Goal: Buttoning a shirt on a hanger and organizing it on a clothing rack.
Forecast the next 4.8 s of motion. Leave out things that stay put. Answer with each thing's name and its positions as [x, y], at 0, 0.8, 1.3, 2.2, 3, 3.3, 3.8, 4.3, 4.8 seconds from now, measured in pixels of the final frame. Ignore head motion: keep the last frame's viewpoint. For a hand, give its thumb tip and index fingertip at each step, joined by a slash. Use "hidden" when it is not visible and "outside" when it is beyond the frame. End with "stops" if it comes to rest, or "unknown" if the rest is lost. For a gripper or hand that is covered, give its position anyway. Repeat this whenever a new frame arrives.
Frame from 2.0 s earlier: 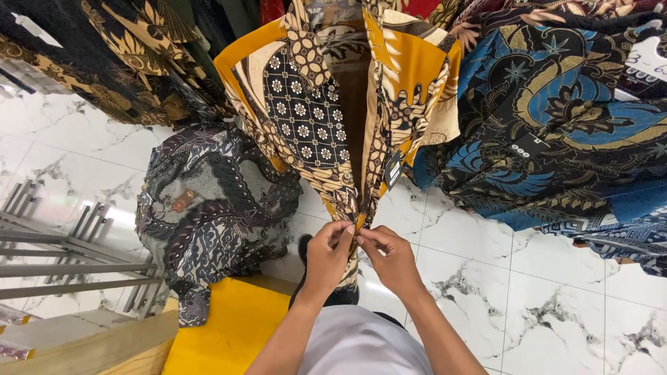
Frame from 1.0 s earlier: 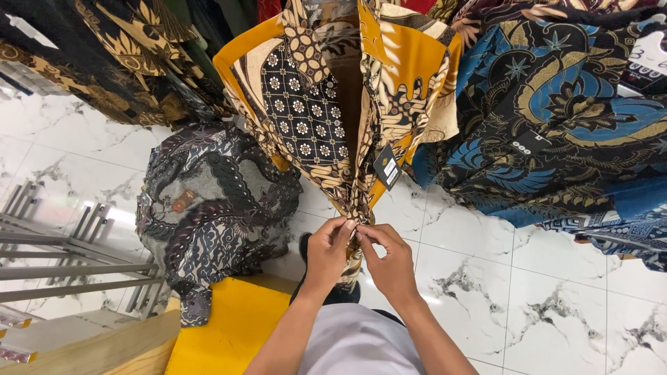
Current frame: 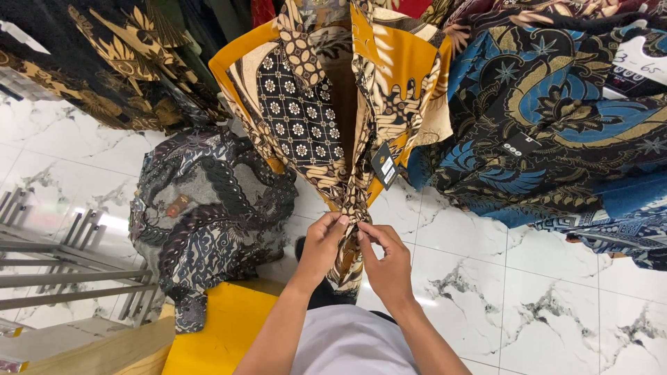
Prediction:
left hand: [344, 214]/[355, 222] [368, 211]/[352, 210] [371, 225]/[372, 221] [354, 214]/[356, 215] [372, 226]/[368, 219] [361, 222]/[369, 220] [357, 220]/[366, 222] [364, 223]/[368, 220] [361, 225]/[360, 220]
right hand: [362, 235]/[361, 222] [364, 235]/[376, 232] [385, 230]/[384, 222] [368, 235]/[369, 231] [371, 228]/[374, 223] [367, 229]/[367, 219] [369, 232]/[370, 223] [375, 226]/[374, 224] [373, 227]/[371, 224]

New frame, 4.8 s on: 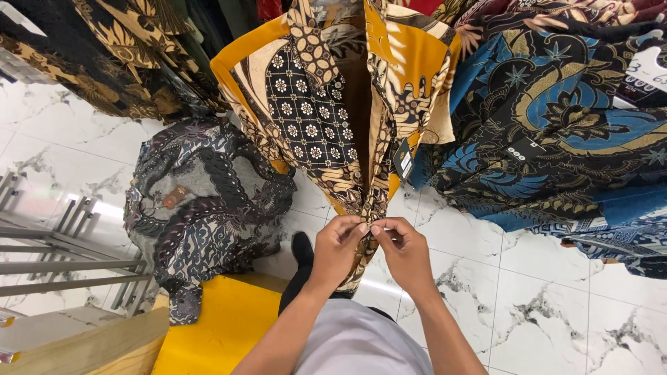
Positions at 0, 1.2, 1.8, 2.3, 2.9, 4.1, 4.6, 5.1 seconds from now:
mustard-yellow batik shirt on a clear hanger: [340, 119] [328, 99] [322, 83] [314, 84] [317, 82] [357, 115] [341, 103] [336, 93]
left hand: [363, 226]/[362, 220] [330, 161]/[335, 151] [324, 148]/[327, 154] [317, 146]/[318, 149] [315, 157]/[321, 156] [379, 196]/[382, 205] [370, 193]/[373, 203] [366, 180]/[369, 176]
right hand: [375, 228]/[373, 225] [355, 184]/[353, 191] [335, 159]/[335, 163] [329, 165]/[330, 166] [321, 163]/[322, 163] [395, 204]/[404, 195] [375, 144]/[385, 134] [389, 138]/[391, 147]

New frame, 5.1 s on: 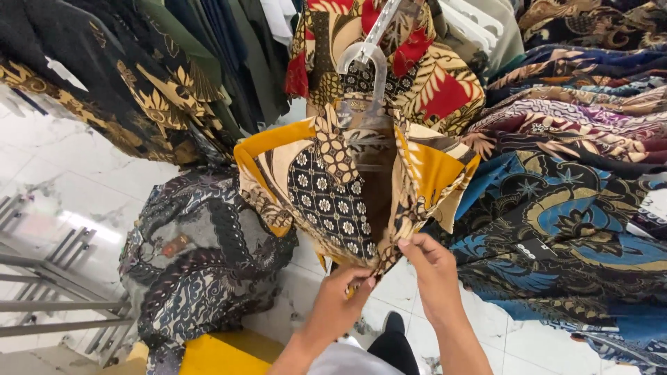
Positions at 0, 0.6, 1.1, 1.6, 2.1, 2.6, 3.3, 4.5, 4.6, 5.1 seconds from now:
mustard-yellow batik shirt on a clear hanger: [352, 190] [370, 184] [373, 181] [361, 181] [365, 181] [367, 178] [364, 177] [365, 164] [368, 160] [376, 155]
left hand: [375, 282]/[378, 276] [366, 208]/[367, 204] [367, 220]/[368, 216] [365, 227]/[370, 225] [378, 230]/[379, 224] [369, 228]/[374, 221] [364, 217]/[370, 218] [372, 185]/[371, 185] [371, 169]/[370, 168] [371, 160]/[366, 158]
right hand: [402, 242]/[403, 251] [399, 250]/[397, 257] [378, 238]/[377, 242] [381, 234]/[370, 232] [379, 232]/[376, 230] [381, 229]/[374, 225] [377, 223]/[374, 224] [407, 189]/[408, 194] [404, 188]/[404, 191] [397, 193]/[399, 204]

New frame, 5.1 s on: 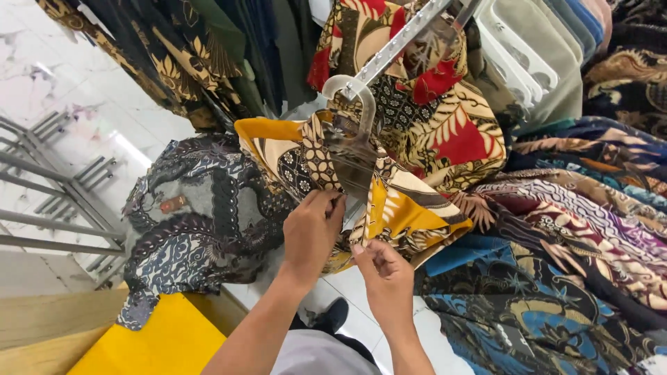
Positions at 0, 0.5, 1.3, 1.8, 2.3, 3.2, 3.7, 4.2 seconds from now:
mustard-yellow batik shirt on a clear hanger: [349, 198] [344, 188] [328, 172] [327, 176] [332, 178] stops
left hand: [343, 202]/[340, 197] [344, 205]/[339, 216] [334, 211]/[324, 206] [326, 201]/[330, 202] [335, 198]/[332, 208] [336, 201]/[344, 205] [335, 209]/[333, 203] [330, 202]/[341, 198]
right hand: [357, 247]/[356, 259] [350, 222]/[344, 218] [341, 212]/[340, 204] [326, 206]/[325, 205] [352, 220]/[366, 219] [343, 208]/[343, 207] [336, 207]/[333, 200] [347, 212]/[339, 207]

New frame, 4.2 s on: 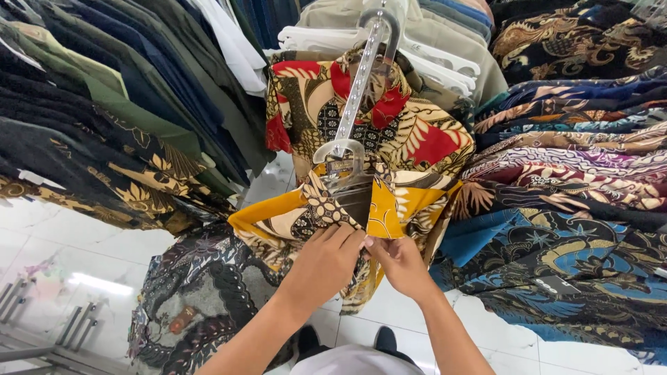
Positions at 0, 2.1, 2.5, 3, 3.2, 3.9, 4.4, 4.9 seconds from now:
mustard-yellow batik shirt on a clear hanger: [349, 221] [345, 219] [345, 223] [345, 223] [344, 220] [337, 213] [344, 221] [339, 228]
left hand: [357, 246]/[363, 237] [343, 230]/[333, 236] [341, 228]/[334, 235] [342, 229]/[334, 235] [339, 230]/[333, 235] [247, 185]/[239, 152] [241, 225]/[235, 216] [376, 294]/[382, 294]
right hand: [371, 246]/[362, 245] [492, 167]/[498, 159] [521, 205]/[523, 193] unknown

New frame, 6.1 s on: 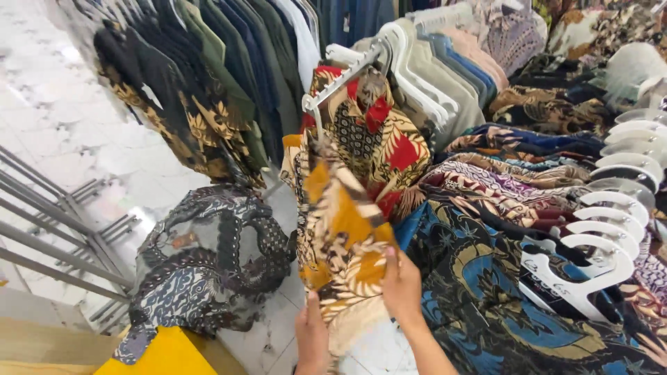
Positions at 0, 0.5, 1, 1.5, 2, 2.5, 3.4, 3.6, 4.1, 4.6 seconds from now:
mustard-yellow batik shirt on a clear hanger: [336, 231] [333, 235] [343, 226] [340, 239] [319, 245] [320, 240] [332, 251] [325, 249] [322, 253] [333, 246]
left hand: [311, 292]/[314, 324] [327, 293]/[346, 312] [363, 314]/[354, 298] [315, 291]/[310, 321] [314, 299]/[331, 301] [301, 300]/[323, 308] [313, 312]/[336, 328] [325, 313]/[349, 319] [325, 315]/[353, 312] [330, 311]/[345, 311]
right hand: [391, 249]/[375, 254] [375, 283]/[367, 285] [360, 297]/[357, 311] [395, 302]/[394, 332] [364, 311]/[368, 340] [382, 318]/[381, 347] [415, 333]/[404, 360] [370, 351]/[368, 362] [369, 309]/[388, 299] [370, 317]/[366, 326]

